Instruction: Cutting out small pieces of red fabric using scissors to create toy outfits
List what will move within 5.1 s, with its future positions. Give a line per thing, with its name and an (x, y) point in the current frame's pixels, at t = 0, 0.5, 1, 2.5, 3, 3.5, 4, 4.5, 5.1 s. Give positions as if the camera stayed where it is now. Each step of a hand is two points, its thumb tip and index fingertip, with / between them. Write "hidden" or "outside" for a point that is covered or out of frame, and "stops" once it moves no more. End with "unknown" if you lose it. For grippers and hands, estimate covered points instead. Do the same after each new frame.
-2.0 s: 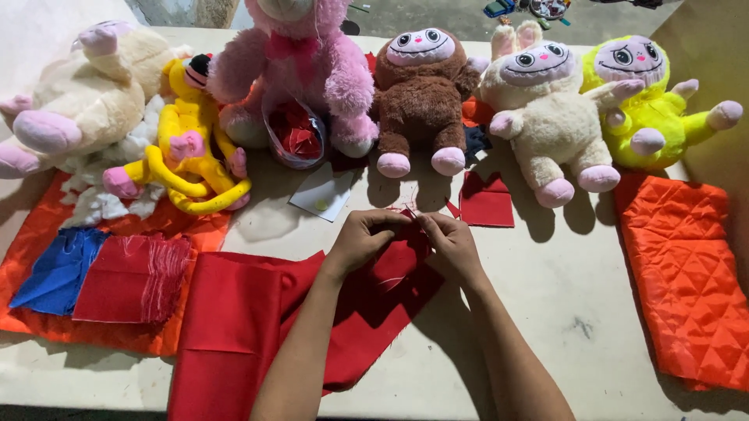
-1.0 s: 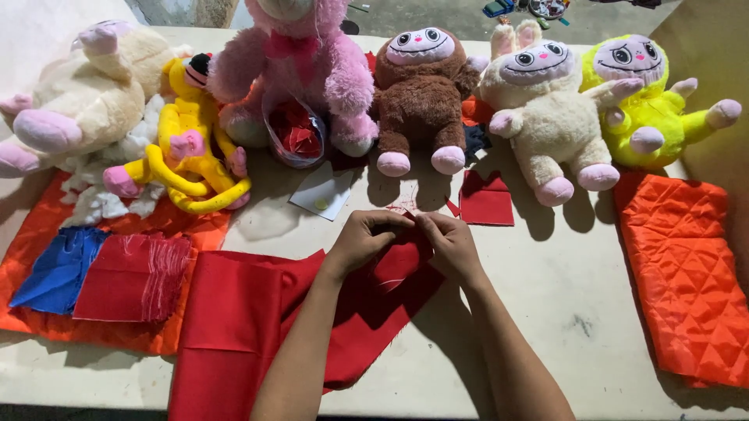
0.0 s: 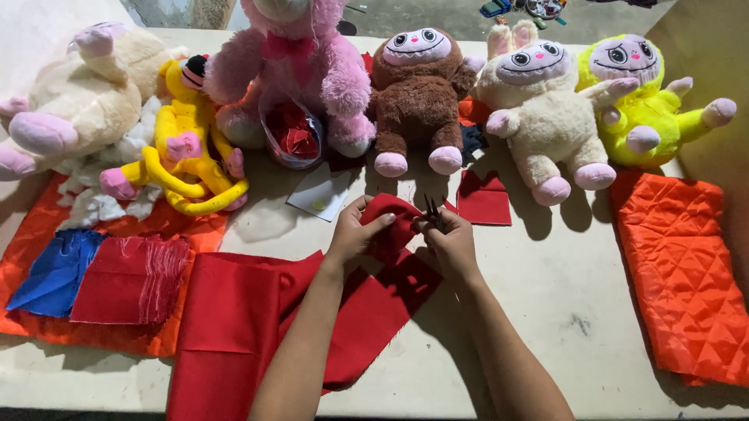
small red fabric square: (390, 222) (383, 211) (384, 208) (392, 213) stops
left hand: (396, 218)/(386, 206) (401, 213)/(389, 212) (396, 214)/(388, 210) (408, 224)/(400, 218) (406, 223)/(398, 217) (408, 222)/(398, 216) (407, 224)/(397, 220) stops
right hand: (416, 222)/(419, 221) (435, 207)/(423, 230) (425, 211)/(417, 234) (431, 209)/(421, 230) (433, 207)/(421, 227) (429, 209)/(419, 233) (434, 207)/(426, 233) (428, 211)/(424, 240) (426, 210)/(423, 239)

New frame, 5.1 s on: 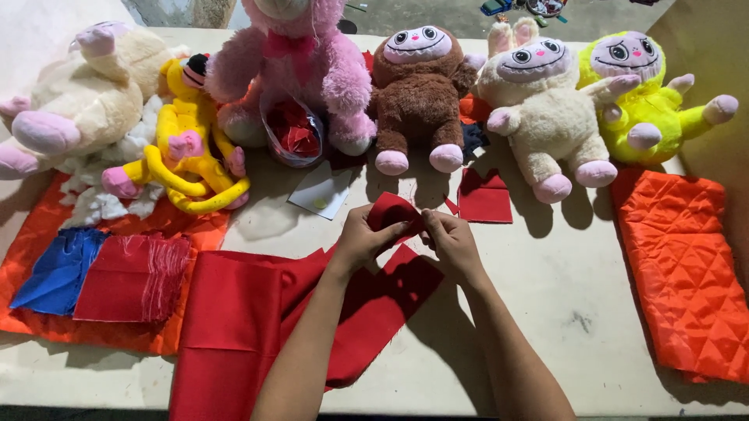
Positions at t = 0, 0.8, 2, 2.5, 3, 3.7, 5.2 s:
left hand: (413, 224)/(401, 222) (413, 228)/(403, 223) (411, 224)/(400, 221) (409, 229)/(400, 224) (410, 229)/(400, 223) (399, 216)/(392, 213) (405, 218)/(398, 214)

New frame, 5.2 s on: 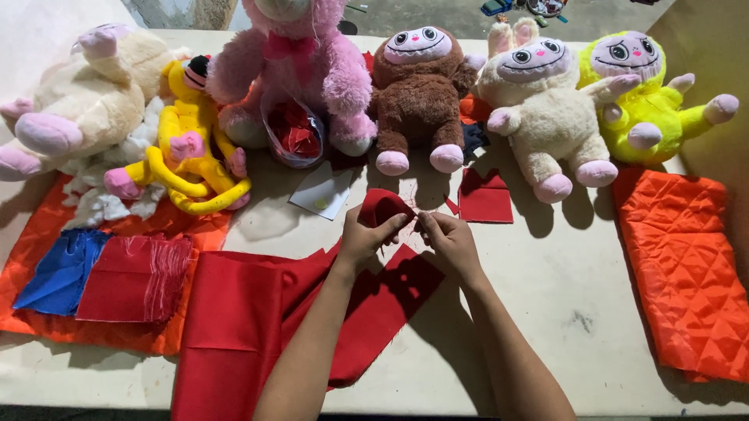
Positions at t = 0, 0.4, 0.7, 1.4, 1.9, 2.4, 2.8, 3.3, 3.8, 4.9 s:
small red fabric square: (385, 208) (380, 207) (381, 206) (386, 209) (386, 209) (383, 207) (384, 208) (385, 209) (396, 218) (405, 230)
black thread snips: (419, 219) (417, 218) (420, 217) (419, 218) (422, 217) (423, 217) (423, 216) (419, 216) (426, 210) (451, 205)
left hand: (406, 218)/(398, 214) (402, 212)/(395, 212) (402, 214)/(395, 212) (407, 217)/(399, 216) (405, 217)/(398, 216) (404, 218)/(397, 213) (406, 218)/(398, 218) (406, 219)/(398, 218) (411, 209)/(404, 215) (387, 204)/(392, 204)
right hand: (422, 210)/(415, 232) (423, 210)/(415, 227) (426, 208)/(418, 230) (424, 209)/(416, 231) (427, 208)/(420, 231) (428, 206)/(419, 229) (427, 208)/(417, 230) (425, 209)/(414, 230) (414, 218)/(417, 215) (432, 208)/(436, 213)

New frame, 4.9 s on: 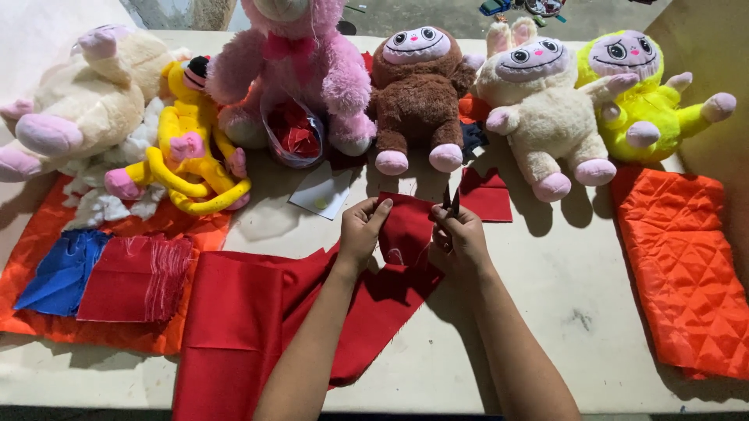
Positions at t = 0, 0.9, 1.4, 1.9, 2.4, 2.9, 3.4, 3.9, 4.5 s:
small red fabric square: (405, 229) (406, 234) (436, 210) (442, 212) (442, 214) (408, 222) (410, 198) (384, 198) (379, 197)
black thread snips: (451, 205) (441, 207) (468, 193) (474, 195) (473, 194) (450, 203) (453, 200) (415, 212) (409, 208)
large red cloth: (288, 324) (288, 324) (295, 327) (318, 333) (339, 328) (333, 322) stops
left hand: (387, 204)/(391, 204) (410, 226)/(406, 219) (414, 303)/(404, 292) (337, 304)/(304, 232) (377, 282)/(369, 255) (411, 220)/(405, 215) (384, 206)/(361, 162) (391, 205)/(386, 186) (393, 205)/(384, 189)
right hand: (431, 207)/(435, 212) (425, 214)/(428, 217) (450, 195)/(452, 200) (455, 193)/(460, 199) (455, 193)/(458, 199) (425, 206)/(429, 203) (432, 201)/(437, 202) (430, 204)/(410, 215) (416, 209)/(404, 220)

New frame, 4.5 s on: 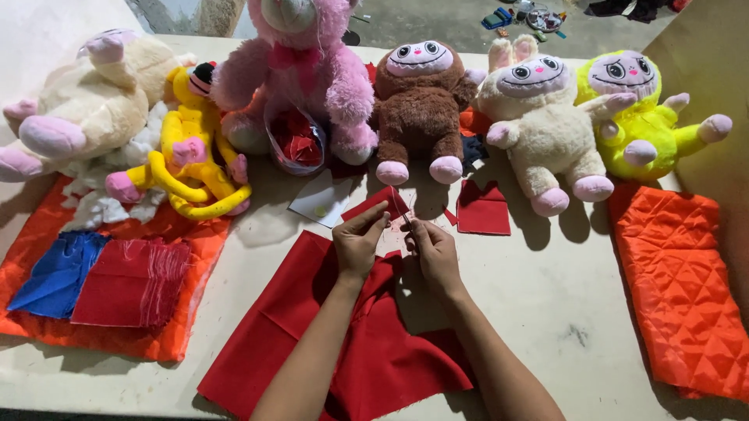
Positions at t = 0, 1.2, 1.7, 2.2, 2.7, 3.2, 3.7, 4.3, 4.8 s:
small red fabric square: (378, 207) (378, 209) (379, 212) (381, 209) (387, 212) (394, 214) stops
black thread snips: (407, 219) (406, 221) (410, 221) (414, 224) (419, 225) (426, 226) stops
left hand: (392, 215)/(384, 199) (398, 220)/(384, 197) (401, 222)/(386, 195) (407, 225)/(389, 194) (414, 231)/(396, 196) (423, 235)/(404, 201) (415, 231)/(403, 204) (420, 234)/(403, 201) (423, 236)/(406, 201)
right hand: (415, 219)/(403, 231) (414, 221)/(402, 234) (417, 220)/(405, 232) (419, 219)/(407, 233) (424, 218)/(412, 235) (432, 219)/(421, 241) (433, 220)/(420, 238) stops

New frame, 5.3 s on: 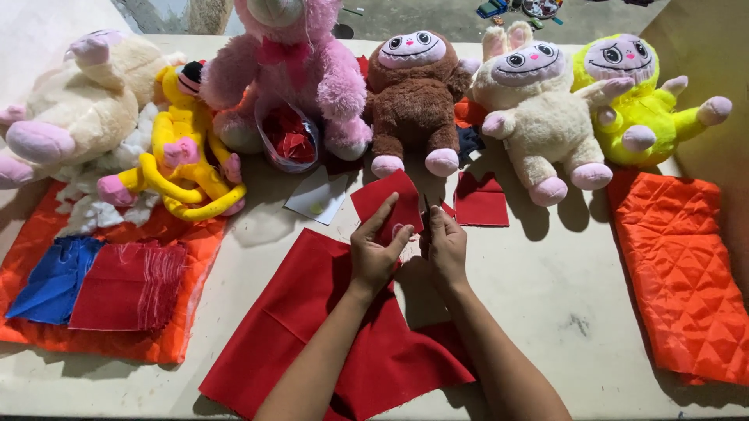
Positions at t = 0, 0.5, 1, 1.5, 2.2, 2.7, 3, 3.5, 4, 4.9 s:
small red fabric square: (387, 205) (345, 193) (353, 198) (355, 202) (349, 209) (360, 195) (384, 201) (369, 211) (411, 201) (364, 185)
black thread snips: (426, 216) (451, 215) (437, 217) (404, 218) (310, 142) (412, 202) (414, 208) (405, 224) (448, 196) (393, 210)
left hand: (412, 228)/(396, 193) (354, 199)/(343, 177) (361, 201)/(355, 183) (364, 206)/(361, 187) (365, 213)/(363, 207) (361, 206)/(357, 182) (382, 215)/(380, 189) (380, 210)/(338, 179) (368, 200)/(368, 173) (376, 211)/(354, 179)
right hand: (436, 208)/(424, 227) (448, 221)/(454, 210) (436, 220)/(435, 210) (411, 228)/(414, 215) (303, 151)/(300, 142) (408, 192)/(406, 197) (398, 212)/(401, 209) (394, 230)/(391, 223) (430, 200)/(434, 209) (396, 210)/(385, 213)

